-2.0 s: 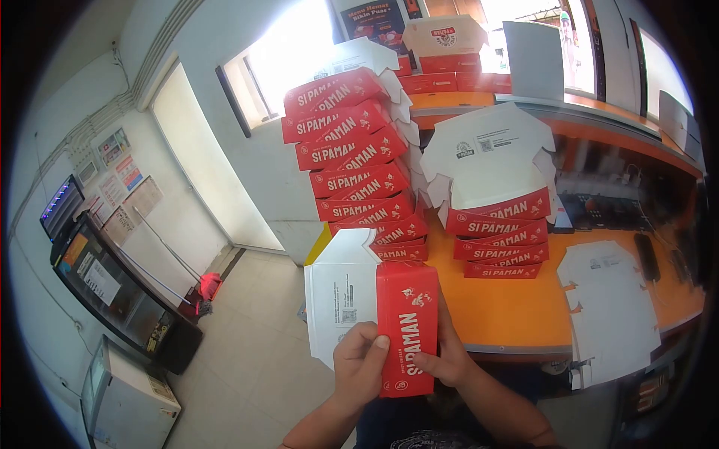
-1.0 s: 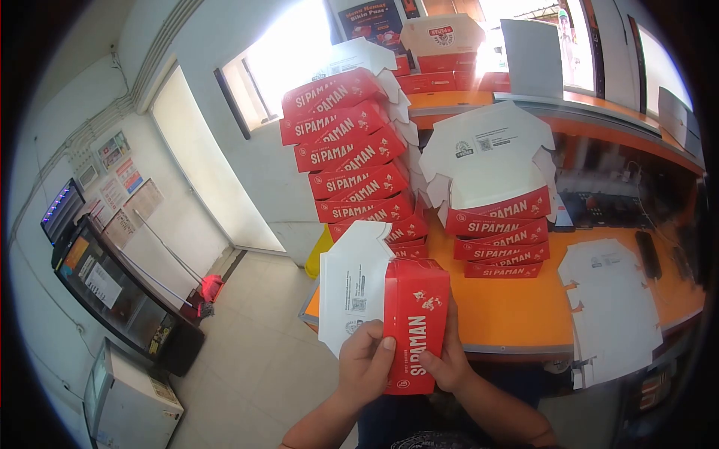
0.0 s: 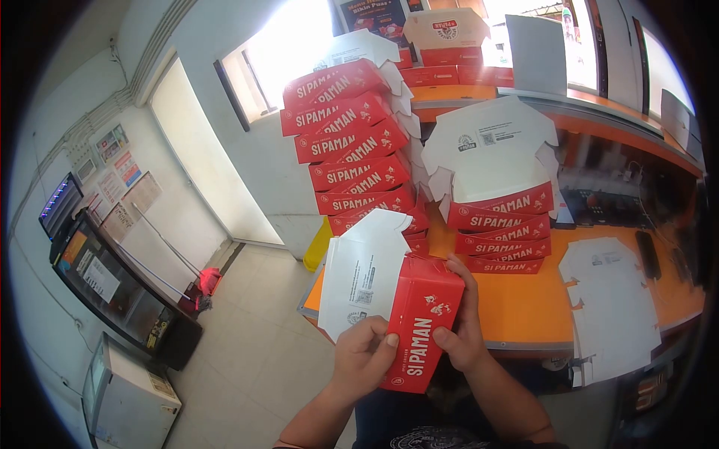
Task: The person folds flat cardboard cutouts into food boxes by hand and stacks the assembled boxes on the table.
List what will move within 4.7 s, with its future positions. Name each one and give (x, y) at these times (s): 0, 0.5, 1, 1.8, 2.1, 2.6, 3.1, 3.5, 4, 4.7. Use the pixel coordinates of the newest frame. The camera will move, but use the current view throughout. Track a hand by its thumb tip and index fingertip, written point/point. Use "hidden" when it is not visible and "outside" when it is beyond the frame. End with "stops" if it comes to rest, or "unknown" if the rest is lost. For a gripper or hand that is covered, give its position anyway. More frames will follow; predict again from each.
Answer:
red and white cardboard food box: (395, 305) (410, 277) (385, 280) (371, 277) (349, 302) (386, 326) (387, 316) (388, 315) (383, 321) (386, 321)
red and white cardboard food box: (495, 172) (495, 172) (495, 172) (508, 102) (387, 231) (376, 267) stops
left hand: (393, 334)/(397, 338) (389, 342)/(384, 330) (367, 338)/(362, 337) (356, 332)/(333, 299) (354, 334)/(317, 294) (361, 330)/(328, 286) (358, 320)/(328, 282) (356, 315)/(332, 287) (345, 322)/(333, 314) (341, 320)/(330, 317)
right hand: (433, 332)/(453, 260) (456, 308)/(476, 266) (425, 311)/(440, 270) (564, 165)/(568, 161) (475, 269)/(479, 259) (430, 298)/(431, 273) (437, 294)/(435, 265) (432, 289)/(431, 262) (431, 307)/(437, 289) (432, 309)/(444, 292)

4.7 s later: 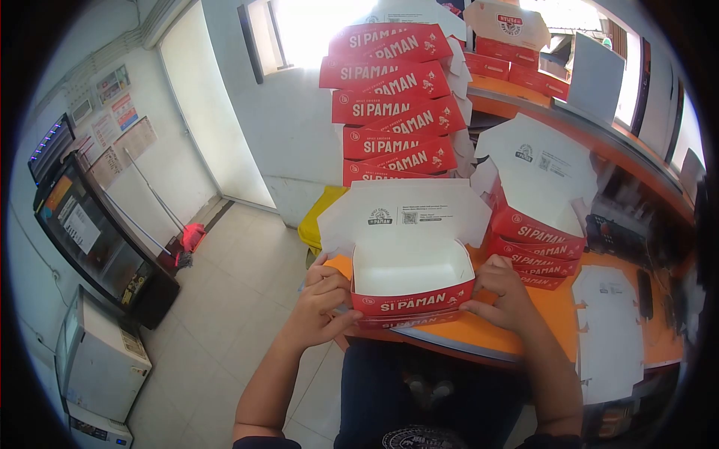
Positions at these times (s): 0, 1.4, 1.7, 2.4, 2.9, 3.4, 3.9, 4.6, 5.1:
left hand: (361, 314)/(347, 309) (369, 329)/(365, 290) (376, 324)/(362, 282) (361, 282)/(368, 264) (362, 289)/(368, 270) (363, 290)/(368, 266) (338, 270)/(355, 254) (338, 267)/(361, 257) (339, 265)/(361, 257)
right hand: (461, 313)/(476, 297) (456, 316)/(456, 279) (460, 307)/(461, 273) (461, 267)/(448, 248) (467, 280)/(451, 255) (466, 276)/(454, 252) (477, 274)/(456, 242) (467, 278)/(464, 243) (464, 280)/(461, 253)

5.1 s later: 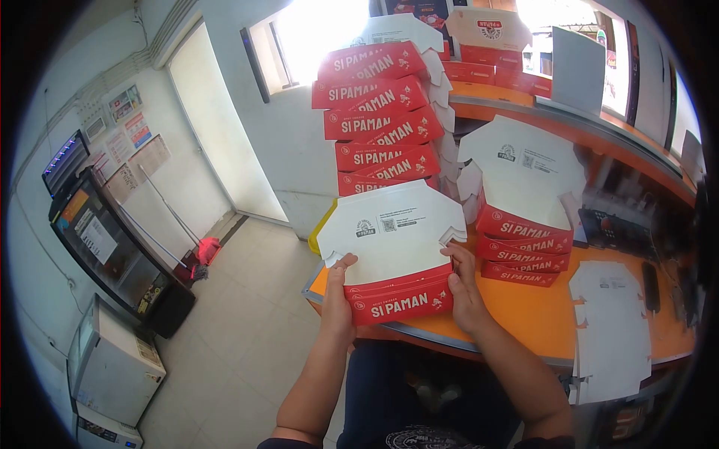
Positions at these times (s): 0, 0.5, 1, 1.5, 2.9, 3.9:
red and white cardboard food box: (402, 308) (403, 304) (404, 304) (400, 310) (365, 317) (401, 314)
red and white cardboard food box: (395, 247) (399, 246) (399, 248) (392, 250) (355, 291) hidden
red and white cardboard food box: (522, 190) (522, 190) (522, 190) (522, 190) (402, 252) (392, 247)
left hand: (333, 265)/(355, 258) (339, 279)/(351, 256) (342, 280)/(351, 256) (336, 295)/(340, 262) (363, 313)/(338, 273) (361, 317)/(337, 271)
right hand: (449, 277)/(445, 251) (459, 267)/(449, 239) (458, 268)/(444, 247) (449, 276)/(440, 245) (441, 301)/(439, 291) (442, 289)/(443, 244)

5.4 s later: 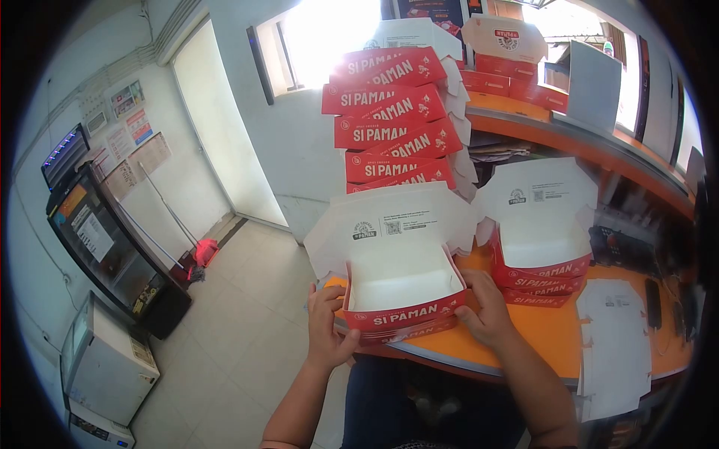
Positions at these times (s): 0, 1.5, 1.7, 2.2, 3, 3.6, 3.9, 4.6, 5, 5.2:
left hand: (364, 328)/(348, 302) (355, 329)/(350, 320) (355, 328)/(350, 319) (356, 328)/(347, 317) (360, 332)/(346, 293) (359, 335)/(357, 320) (362, 338)/(353, 326) (344, 309)/(357, 266) (360, 307)/(366, 277) (365, 307)/(366, 279)
right hand: (450, 310)/(455, 277) (449, 321)/(465, 302) (457, 316)/(465, 303) (457, 319)/(465, 306) (458, 319)/(455, 299) (451, 317)/(457, 309) (452, 321)/(457, 312) (457, 293)/(448, 266) (463, 292)/(453, 272) (461, 296)/(453, 274)

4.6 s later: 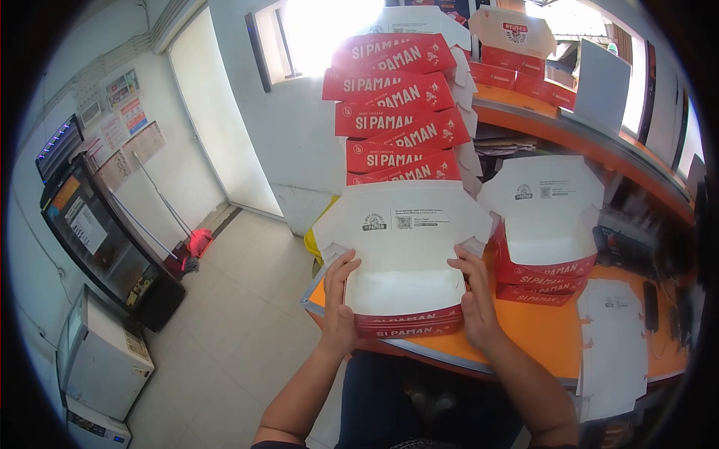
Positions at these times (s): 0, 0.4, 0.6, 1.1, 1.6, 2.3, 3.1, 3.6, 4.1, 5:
left hand: (345, 307)/(357, 261) (361, 305)/(367, 273) (366, 305)/(366, 275) (366, 308)/(361, 259) (367, 310)/(364, 268) (368, 307)/(365, 273) (371, 316)/(349, 271) (340, 296)/(349, 267) (347, 294)/(363, 282) (373, 308)/(353, 260)
right hand: (463, 292)/(453, 263) (468, 291)/(457, 268) (466, 294)/(458, 271) (463, 299)/(456, 261) (465, 294)/(459, 257) (467, 294)/(457, 262) (460, 298)/(468, 256) stops

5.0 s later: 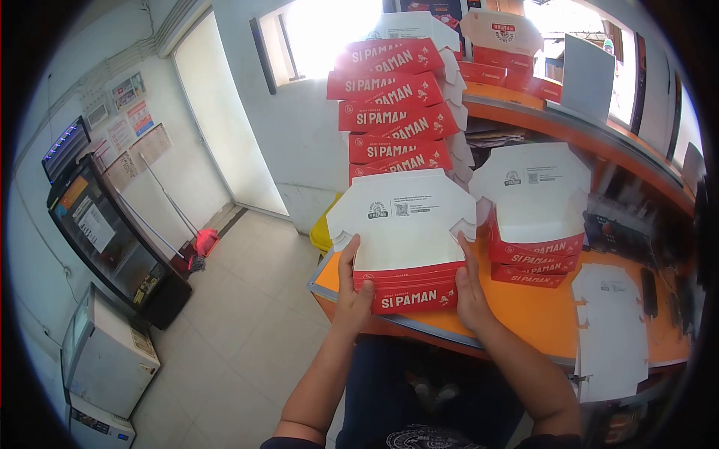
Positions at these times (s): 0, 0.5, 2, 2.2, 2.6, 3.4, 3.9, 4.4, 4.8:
red and white cardboard food box: (406, 237) (403, 237) (404, 240) (404, 240) (400, 249) (400, 248) (357, 271) stops
red and white cardboard food box: (534, 208) (534, 208) (534, 208) (534, 208) (534, 208) (514, 167) (405, 225) (412, 228) (409, 233)
left hand: (373, 280)/(355, 240) (391, 288)/(354, 246) (352, 281)/(352, 249) (346, 280)/(351, 251) (364, 301)/(340, 252) (378, 304)/(347, 251) (383, 305)/(346, 254) (384, 305)/(356, 258) (383, 303)/(353, 256)
right hand: (459, 267)/(459, 237) (463, 264)/(460, 237) (467, 273)/(458, 242) (461, 279)/(456, 245) (502, 270)/(507, 239) (575, 239)/(582, 233) (471, 264)/(482, 255) (473, 265)/(482, 251) (459, 267)/(460, 235)

